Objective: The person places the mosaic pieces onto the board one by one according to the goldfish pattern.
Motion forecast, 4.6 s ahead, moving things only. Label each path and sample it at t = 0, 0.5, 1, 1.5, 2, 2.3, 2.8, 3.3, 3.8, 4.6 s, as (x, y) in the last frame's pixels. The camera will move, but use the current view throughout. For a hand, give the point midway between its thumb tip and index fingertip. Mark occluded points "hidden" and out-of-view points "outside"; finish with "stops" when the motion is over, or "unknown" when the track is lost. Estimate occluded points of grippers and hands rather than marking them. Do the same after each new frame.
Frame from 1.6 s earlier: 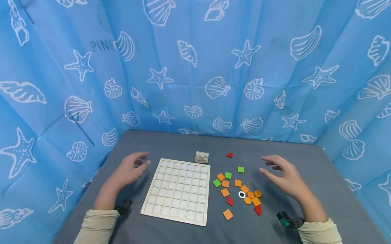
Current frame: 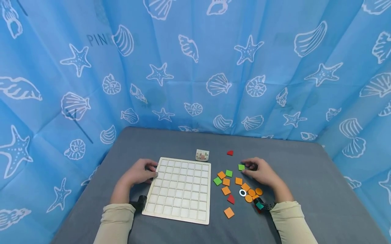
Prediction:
green square tile: (241, 167) (241, 167) (242, 168) (242, 168) (223, 168) (208, 176) (204, 179) stops
right hand: (246, 167) (245, 168) (245, 169) (245, 169) (226, 171) (210, 178) (206, 181) (207, 178) (228, 168) (231, 174)

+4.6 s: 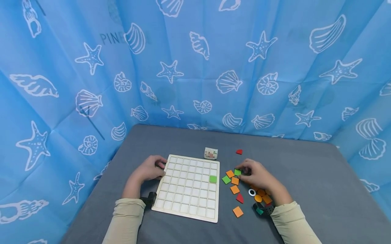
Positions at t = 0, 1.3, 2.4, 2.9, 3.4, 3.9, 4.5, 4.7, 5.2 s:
green square tile: (238, 173) (221, 171) (205, 178) stops
right hand: (241, 173) (224, 171) (207, 178) (216, 172) (228, 172) (228, 179) (230, 183) (229, 184) (228, 180)

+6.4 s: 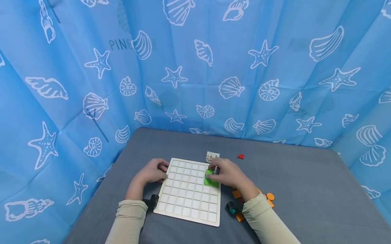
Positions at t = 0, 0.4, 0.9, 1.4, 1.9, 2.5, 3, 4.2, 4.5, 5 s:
orange square tile: (250, 184) (250, 184) (250, 184) (250, 184) (250, 184) (250, 184) (249, 185) (204, 184) (199, 186) (198, 187)
right hand: (211, 175) (211, 175) (212, 174) (230, 163) (247, 172) (250, 187) (250, 186) (206, 186) (201, 189) (200, 189)

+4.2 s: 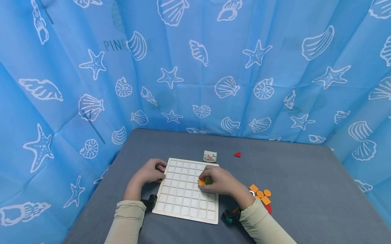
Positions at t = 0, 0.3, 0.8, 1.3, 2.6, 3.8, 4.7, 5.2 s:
right hand: (203, 185) (198, 188) (198, 188) (198, 187) (198, 186) (210, 173) (241, 186) (241, 186)

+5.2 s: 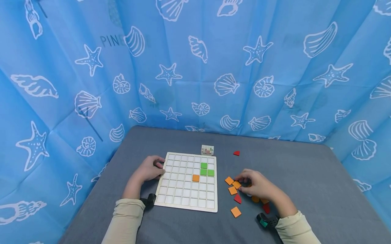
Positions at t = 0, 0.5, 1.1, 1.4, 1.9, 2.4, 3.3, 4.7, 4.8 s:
orange square tile: (236, 184) (236, 186) (236, 184) (221, 179) (196, 184) stops
right hand: (240, 185) (239, 187) (239, 186) (224, 182) (200, 186) (198, 187) (214, 181) (230, 182) (230, 182)

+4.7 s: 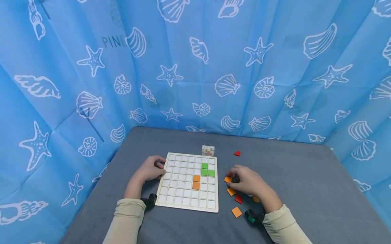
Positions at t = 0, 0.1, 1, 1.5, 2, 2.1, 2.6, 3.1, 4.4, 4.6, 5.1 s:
orange square tile: (228, 180) (227, 179) (220, 179) (201, 188) (196, 191) stops
right hand: (231, 182) (230, 182) (223, 181) (204, 190) (199, 193) (198, 194) (198, 194) (198, 195) (234, 177) (242, 179) (248, 189)

